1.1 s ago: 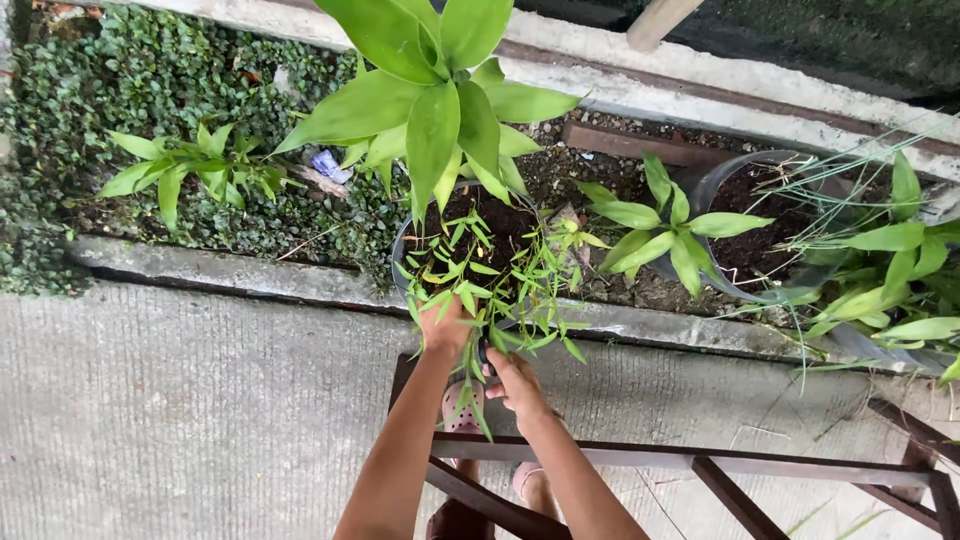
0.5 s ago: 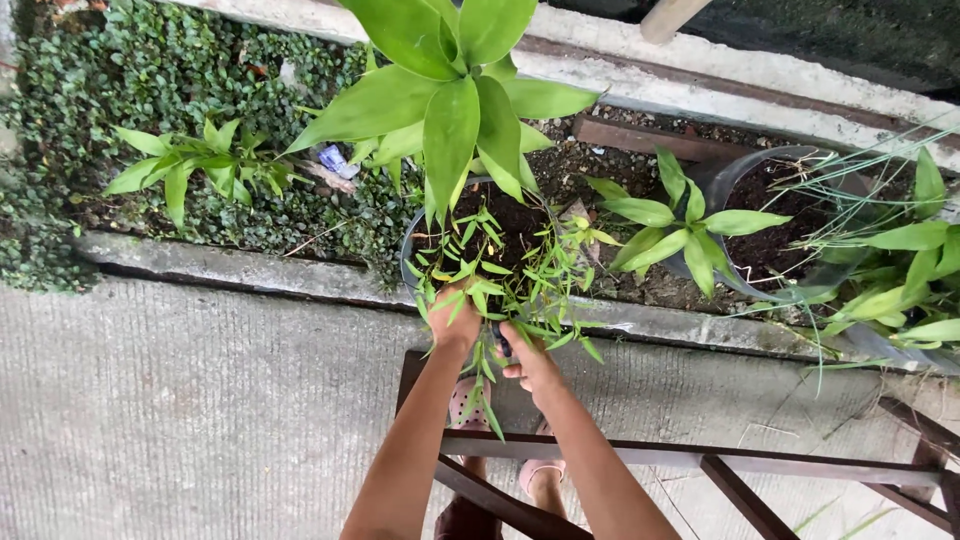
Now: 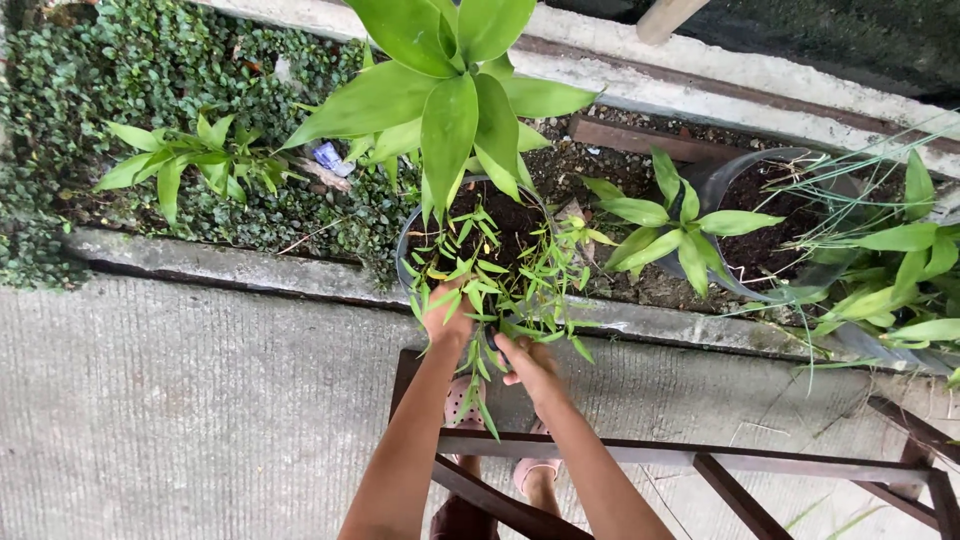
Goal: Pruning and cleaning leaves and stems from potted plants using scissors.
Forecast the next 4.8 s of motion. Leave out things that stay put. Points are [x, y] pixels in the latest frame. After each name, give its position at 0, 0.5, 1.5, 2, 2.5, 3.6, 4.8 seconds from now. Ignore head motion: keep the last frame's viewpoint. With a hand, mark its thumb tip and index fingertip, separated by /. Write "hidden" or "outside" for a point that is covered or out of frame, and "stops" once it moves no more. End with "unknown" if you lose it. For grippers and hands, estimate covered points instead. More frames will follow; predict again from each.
black and pink scissors: [492, 334] [503, 328] [521, 347] [526, 351] [608, 292] [598, 290] [720, 359]
left hand: [470, 288]/[474, 275] [469, 287]/[466, 276] [501, 307]/[478, 273] [502, 295]/[498, 281] [458, 291]/[454, 277] [481, 280]/[483, 278] [599, 402]/[585, 395]
right hand: [498, 335]/[496, 346] [509, 320]/[502, 340] [528, 340]/[522, 352] [535, 360]/[525, 366] [621, 311]/[591, 320] [604, 310]/[581, 319] [735, 365]/[702, 368]

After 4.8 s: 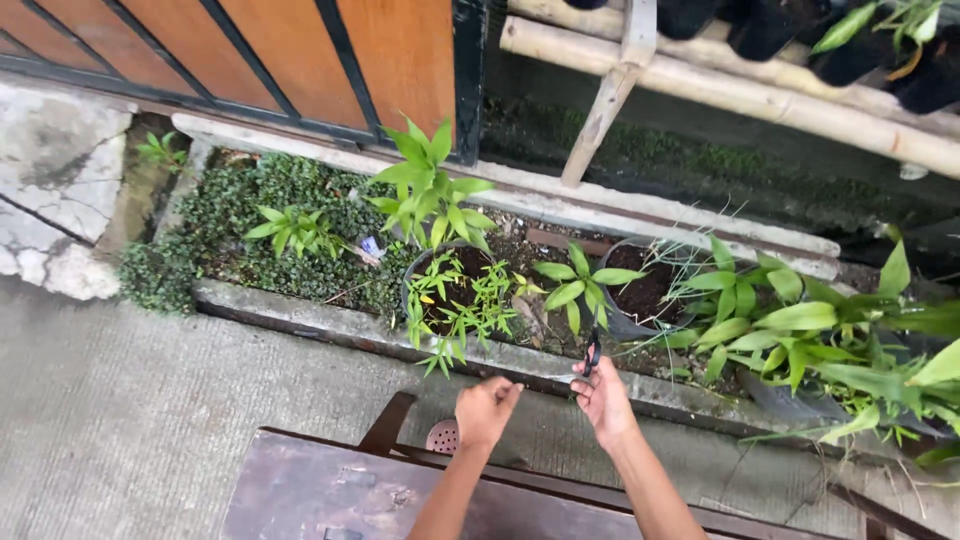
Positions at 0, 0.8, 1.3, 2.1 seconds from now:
black and pink scissors: [593, 354] [446, 386] [371, 363] [376, 357]
left hand: [519, 389]/[512, 387] [443, 379]/[453, 379] [368, 358]/[376, 353] [373, 354]/[380, 347]
right hand: [598, 354]/[586, 365] [442, 403]/[460, 399] [445, 328]/[444, 332] [459, 318]/[467, 319]

